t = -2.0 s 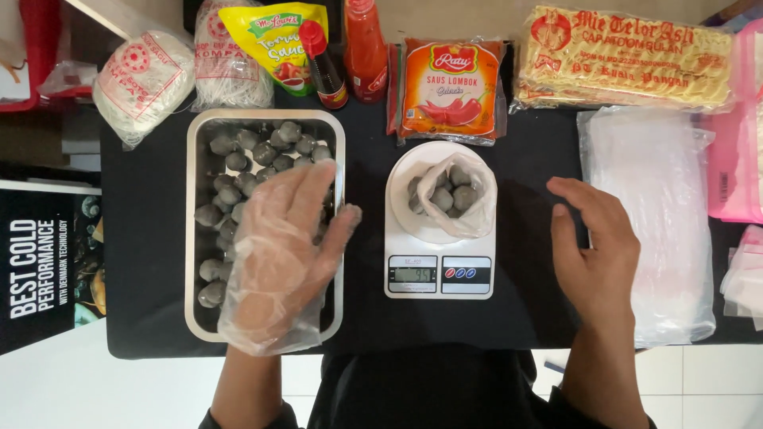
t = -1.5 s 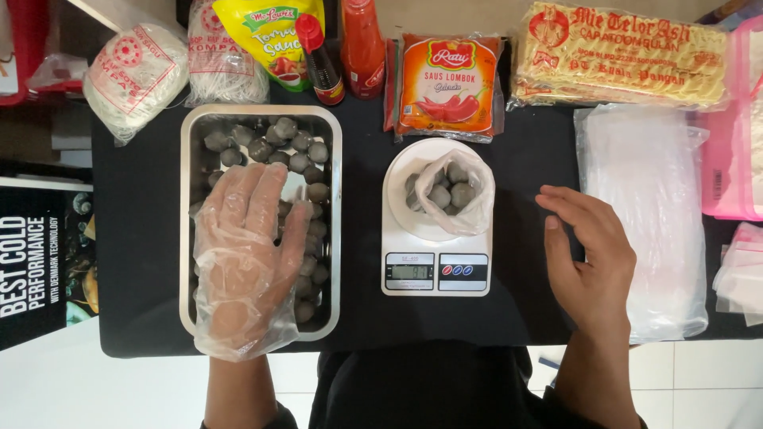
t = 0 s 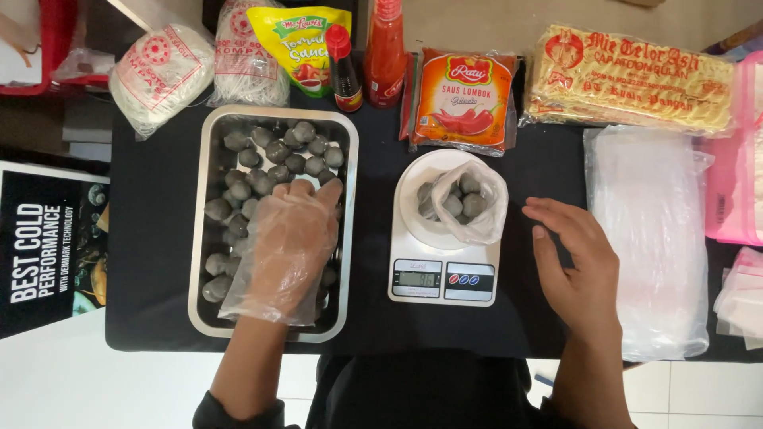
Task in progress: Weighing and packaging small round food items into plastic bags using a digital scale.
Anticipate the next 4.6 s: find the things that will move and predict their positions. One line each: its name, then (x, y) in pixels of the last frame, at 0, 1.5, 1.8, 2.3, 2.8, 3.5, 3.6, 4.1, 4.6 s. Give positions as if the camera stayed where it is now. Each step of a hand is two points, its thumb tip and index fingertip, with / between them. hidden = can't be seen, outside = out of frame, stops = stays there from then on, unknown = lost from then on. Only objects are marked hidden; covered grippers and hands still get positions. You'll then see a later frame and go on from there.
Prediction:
clear plastic bag of gray balls: (463, 203) (476, 216) (479, 214) (469, 209) (467, 204) (465, 202) stops
left hand: (325, 211)/(327, 199) (470, 213)/(485, 203) (467, 200)/(464, 172) (450, 185)/(432, 198) (451, 190)/(446, 161) (380, 192)/(377, 163) (349, 191)/(344, 163) (305, 197)/(298, 170) (459, 193)/(443, 185)
right hand: (542, 226)/(527, 210) (506, 217)/(503, 197) (507, 213)/(505, 195) (508, 202)/(505, 183) (507, 203)/(507, 182) (559, 208)/(559, 189) (564, 216)/(566, 194) (560, 226)/(570, 201) (494, 190)/(492, 188)

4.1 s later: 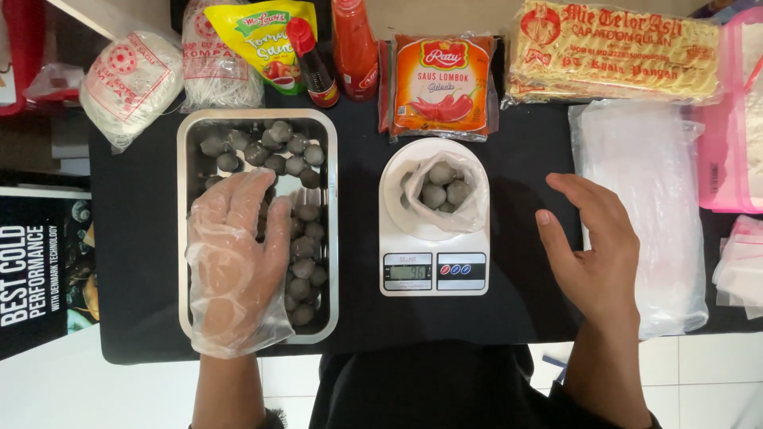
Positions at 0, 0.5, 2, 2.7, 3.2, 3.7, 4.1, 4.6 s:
clear plastic bag of gray balls: (445, 192) (446, 188) (458, 197) (450, 182) (458, 192) (460, 184) (448, 191) (467, 194)
left hand: (279, 200)/(268, 173) (436, 185)/(421, 177) (452, 202)/(448, 176) (426, 169)/(418, 153) (444, 209)/(452, 193) (438, 193)/(424, 185) (436, 215)/(417, 178) (449, 197)/(451, 172)
right hand: (545, 211)/(553, 184) (474, 178)/(472, 176) (478, 201)/(476, 185) (482, 180)/(480, 168) (489, 197)/(487, 181) (477, 198)/(475, 182) (484, 195)/(480, 180) (489, 199)/(487, 185)

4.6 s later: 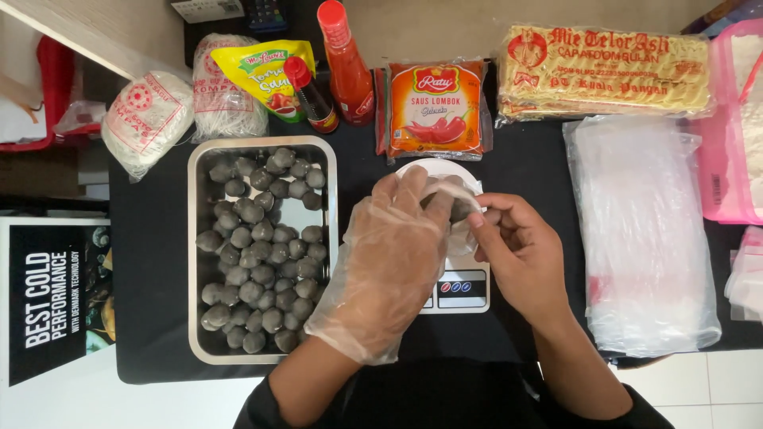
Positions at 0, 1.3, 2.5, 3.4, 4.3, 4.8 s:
clear plastic bag of gray balls: (455, 212) (439, 223) (428, 250) (438, 246) (448, 279) (436, 199)
left hand: (436, 217)/(437, 192) (415, 231)/(407, 238) (383, 243)/(422, 227) (386, 242)/(416, 241) (363, 284)/(408, 258) (415, 214)/(417, 198)
right hand: (475, 217)/(474, 203) (481, 198)/(471, 194) (489, 230)/(464, 216) (469, 241)/(453, 236) (467, 256)/(458, 243) (450, 189)/(447, 168)

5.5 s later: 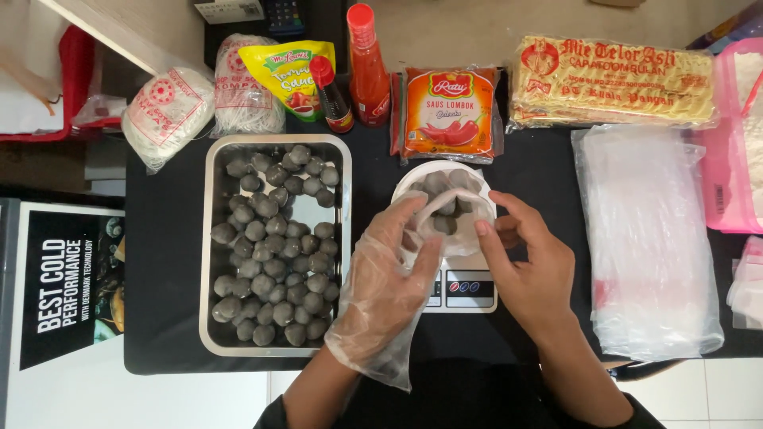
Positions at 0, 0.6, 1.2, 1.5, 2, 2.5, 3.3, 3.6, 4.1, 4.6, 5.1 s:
left hand: (432, 236)/(423, 200) (268, 263)/(282, 234) (252, 249)/(258, 222) (266, 261)/(269, 231) (302, 255)/(292, 229) (452, 244)/(474, 221) (418, 194)/(421, 211) (413, 211)/(407, 197) (257, 230)/(238, 205) (248, 231)/(236, 209) (250, 230)/(241, 209)
right hand: (483, 224)/(495, 195) (587, 241)/(578, 230) (584, 242)/(575, 240) (566, 244)/(556, 241) (529, 240)/(522, 229) (481, 236)/(482, 210) (490, 210)/(490, 188) (505, 218)/(507, 196) (647, 220)/(646, 214) (649, 222)/(642, 215) (651, 225)/(644, 217)

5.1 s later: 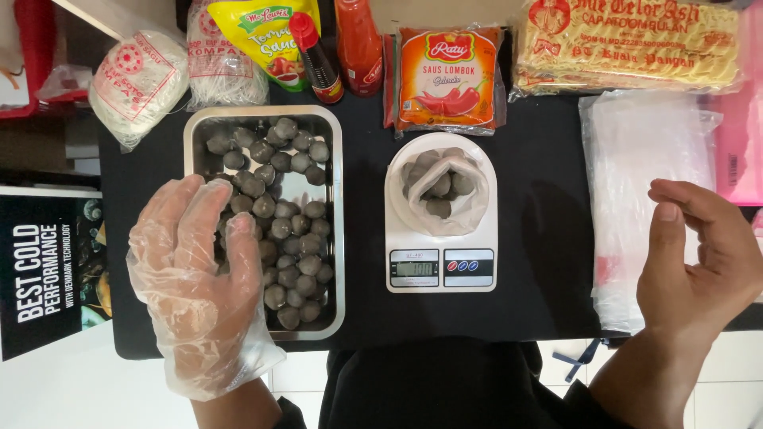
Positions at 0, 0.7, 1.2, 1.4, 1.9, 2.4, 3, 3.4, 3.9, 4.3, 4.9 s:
clear plastic bag of gray balls: (445, 188) (454, 192) (445, 253) (437, 241) (432, 252) (430, 265) (450, 294) (443, 279) (447, 262) (453, 269) (453, 277)
left hand: (232, 211)/(221, 188) (429, 203)/(442, 205) (458, 317)/(476, 236) (439, 278)/(450, 235) (446, 242)/(457, 227) (464, 300)/(469, 246) (442, 305)/(450, 255) (429, 289)/(434, 265) (417, 263)/(425, 268) (426, 264)/(437, 272) (444, 304)/(432, 306)
right hand: (670, 198)/(661, 190) (487, 189)/(483, 170) (493, 229)/(472, 216) (507, 199)/(464, 189) (447, 264)/(442, 221) (447, 275)/(432, 254) (482, 313)/(509, 294) (482, 297)/(491, 296) (474, 294)/(479, 293) (519, 278)/(496, 232) (477, 308)/(482, 299)

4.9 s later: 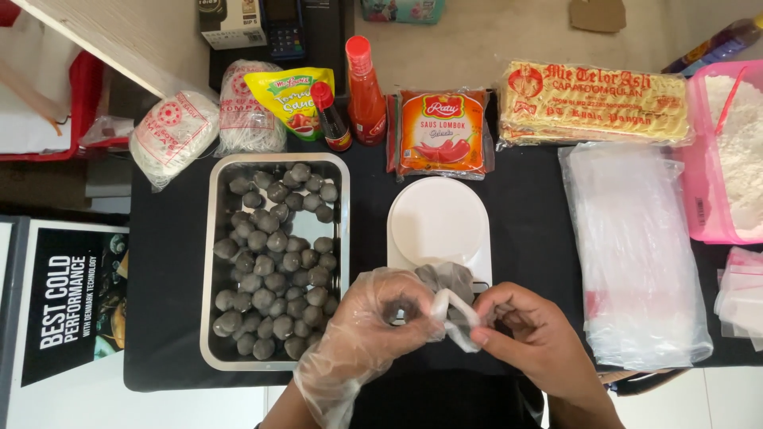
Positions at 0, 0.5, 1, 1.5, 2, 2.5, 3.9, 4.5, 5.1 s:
clear plastic bag of gray balls: (449, 300) (458, 282) (452, 303) (452, 289) (456, 290) (451, 289) (452, 295) (461, 301) (460, 306)
left hand: (442, 322)/(431, 323) (414, 288)/(424, 276) (421, 319)/(419, 313) (420, 306)/(429, 273) (429, 324)/(421, 323) (434, 322)/(413, 322) (431, 312)/(410, 320) (426, 312)/(431, 316) (434, 329)/(421, 336)
right hand: (473, 331)/(477, 322) (493, 298)/(500, 291) (496, 302)/(503, 299) (490, 300)/(488, 291) (494, 285)/(489, 276) (486, 294)/(488, 289) (487, 301)/(505, 302) (499, 290)/(517, 302) (493, 307)/(511, 308)

